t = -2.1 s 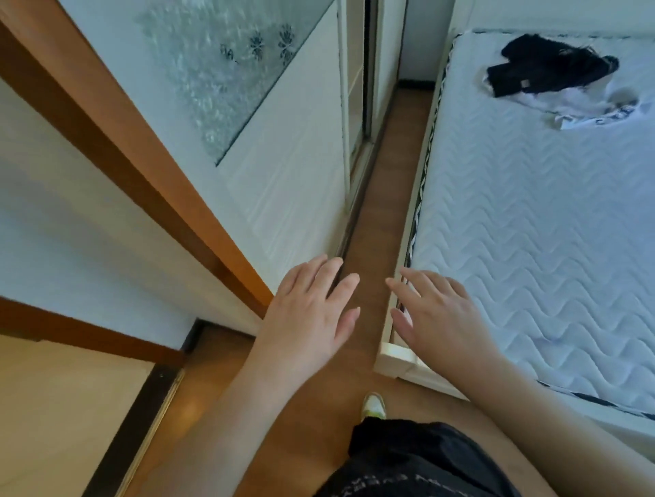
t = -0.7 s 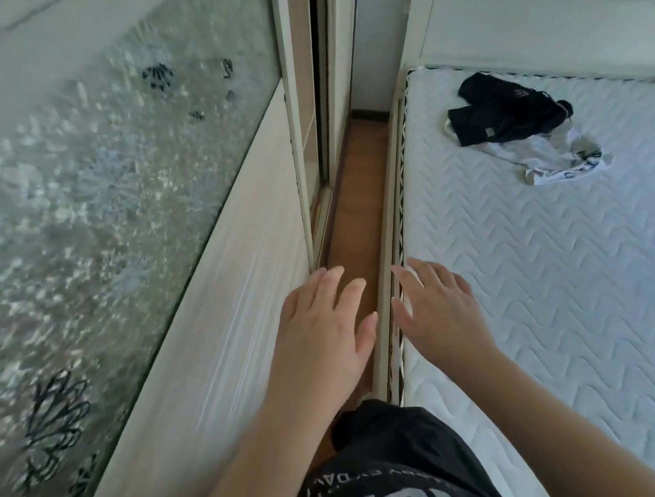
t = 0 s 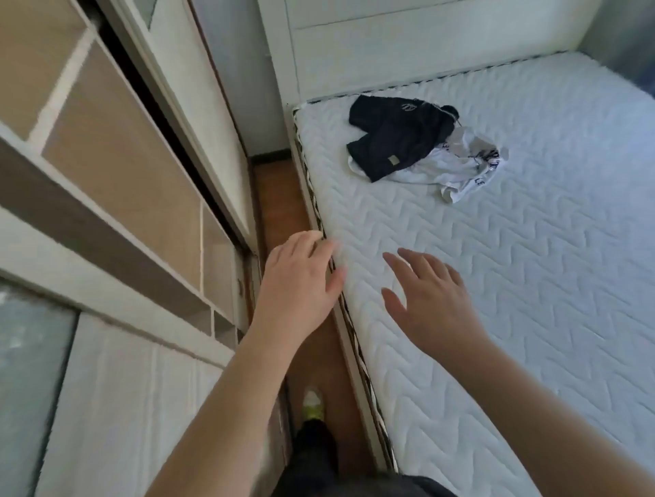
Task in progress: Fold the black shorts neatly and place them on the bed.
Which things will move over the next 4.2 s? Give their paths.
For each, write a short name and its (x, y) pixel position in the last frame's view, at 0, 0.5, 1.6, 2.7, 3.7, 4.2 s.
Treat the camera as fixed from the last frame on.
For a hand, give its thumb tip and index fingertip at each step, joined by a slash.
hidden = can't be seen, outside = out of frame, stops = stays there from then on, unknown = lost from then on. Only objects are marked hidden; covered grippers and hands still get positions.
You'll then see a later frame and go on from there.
black drawstring shorts: (399, 133) (399, 133) (399, 133) (399, 133) (405, 140) (399, 188)
left hand: (336, 268)/(329, 247) (403, 167)/(409, 152) (378, 93)/(388, 81) (369, 162)/(379, 158) (410, 148)/(414, 152) (392, 169)/(405, 174)
right hand: (386, 290)/(389, 255) (440, 185)/(454, 164) (402, 121)/(415, 110) (394, 155)/(398, 159) (412, 160)/(408, 149) (429, 171)/(422, 170)

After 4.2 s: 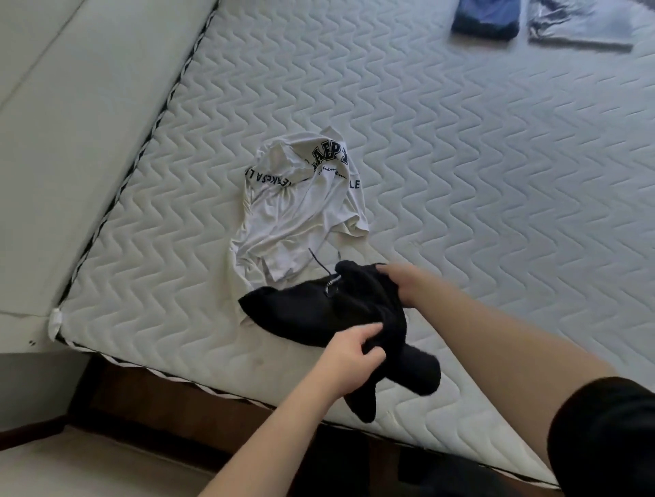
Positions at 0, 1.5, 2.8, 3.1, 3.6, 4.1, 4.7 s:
black drawstring shorts: (353, 313) (536, 311) (580, 270) (536, 264) (552, 235) (521, 214) (534, 204)
left hand: (377, 351)/(380, 323) outside (507, 259)/(498, 242) (464, 169)/(461, 171) (611, 74)/(577, 57) (646, 57)/(590, 24) (547, 77)/(531, 32)
right hand: (371, 270)/(364, 279) outside outside outside outside outside outside

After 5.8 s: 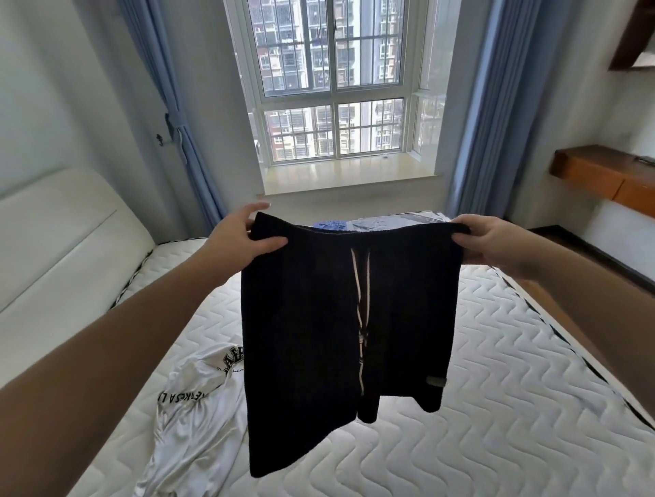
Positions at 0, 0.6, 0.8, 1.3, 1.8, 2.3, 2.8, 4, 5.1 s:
black drawstring shorts: (348, 323) (349, 335) (350, 353) (347, 328) (357, 352) (355, 368) (377, 365) (455, 340) (439, 345)
left hand: (287, 238)/(277, 213) (272, 251)/(282, 257) (291, 245)/(301, 253) (331, 257)/(337, 258) (326, 265)/(328, 253) (323, 284)/(326, 259) (350, 333)/(345, 283) (443, 283)/(452, 256) (388, 314)/(390, 289)
right hand: (451, 239)/(439, 233) (418, 255)/(403, 255) (394, 258)/(377, 256) (375, 264)/(340, 256) (409, 255)/(378, 251) (390, 287)/(391, 271) (361, 301)/(369, 289) (507, 351)/(471, 365) (504, 325)/(493, 313)

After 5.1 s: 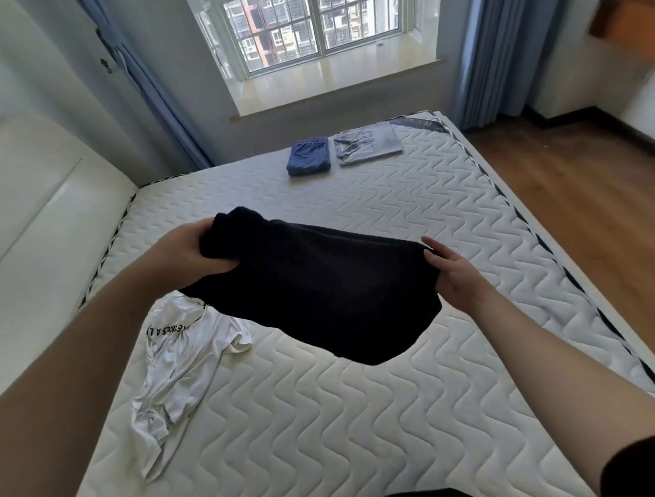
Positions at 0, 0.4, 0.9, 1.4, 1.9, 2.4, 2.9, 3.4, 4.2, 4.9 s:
black drawstring shorts: (327, 287) (360, 307) (390, 379) (326, 429) (287, 421) (291, 417) (295, 416) (299, 414) (302, 412) (305, 409)
left hand: (243, 264)/(243, 236) (274, 323)/(268, 305) (305, 422)/(301, 404) (258, 478)/(257, 476) (207, 439)/(207, 441) (204, 439)/(194, 435) (279, 394)/(281, 377) (322, 375)/(323, 365) (316, 358)/(318, 349) (320, 343)/(319, 345)
right hand: (422, 254)/(417, 240) (441, 276)/(433, 258) (450, 329)/(441, 315) (361, 364)/(357, 356) (312, 349)/(307, 344) (313, 353)/(309, 345) (347, 378)/(349, 372) (341, 400)/(335, 405) (362, 359)/(358, 358) (342, 341)/(355, 335)

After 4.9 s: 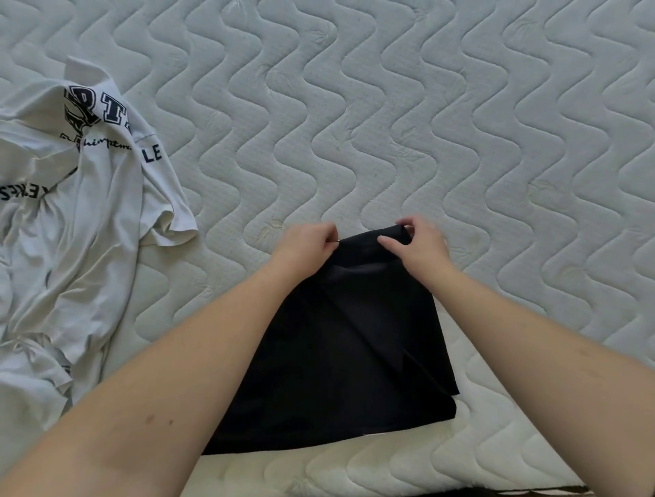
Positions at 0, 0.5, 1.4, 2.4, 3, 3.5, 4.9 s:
black drawstring shorts: (312, 354) (306, 350) (317, 346) (305, 349) (312, 344) (311, 343) (295, 367)
left hand: (334, 239)/(332, 240) (323, 249)/(319, 244) (328, 231)/(323, 234) (333, 285)/(340, 258) (344, 255)/(336, 235) (311, 231)/(299, 219) (308, 378)/(327, 347)
right hand: (379, 238)/(398, 225) (413, 237)/(398, 236) (405, 247)/(416, 230) (384, 286)/(418, 261) (418, 245)/(424, 222) (408, 230)/(419, 211) (435, 331)/(406, 302)

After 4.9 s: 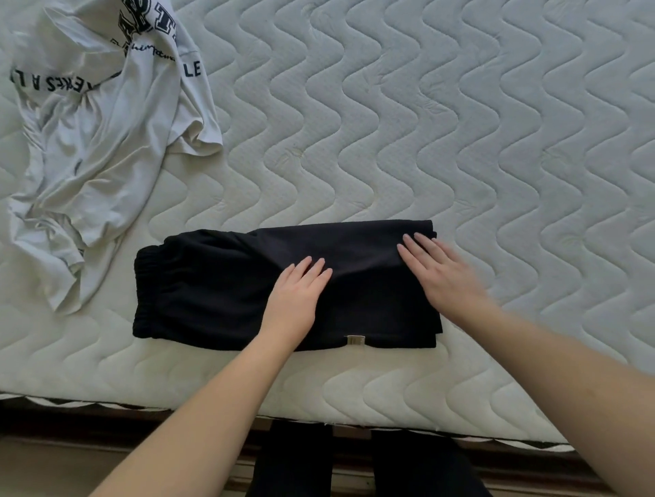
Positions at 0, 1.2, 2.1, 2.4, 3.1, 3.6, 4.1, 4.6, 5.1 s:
black drawstring shorts: (292, 285) (292, 285) (287, 282) (286, 285) (286, 282) (339, 273) (338, 270) (275, 279) (259, 276)
left hand: (302, 294)/(324, 270) (296, 251)/(283, 214) (196, 227)/(200, 226) (202, 231)/(204, 209) (326, 295)/(316, 258) (390, 290)/(388, 252) (361, 268)/(366, 239) (298, 245)/(314, 244) (198, 243)/(243, 249)
right hand: (428, 270)/(406, 242) (400, 248)/(417, 215) (265, 257)/(270, 224) (285, 250)/(294, 221) (402, 254)/(420, 248) (470, 240)/(480, 234) (456, 244)/(456, 220) (326, 249)/(314, 217) (246, 248)/(243, 224)

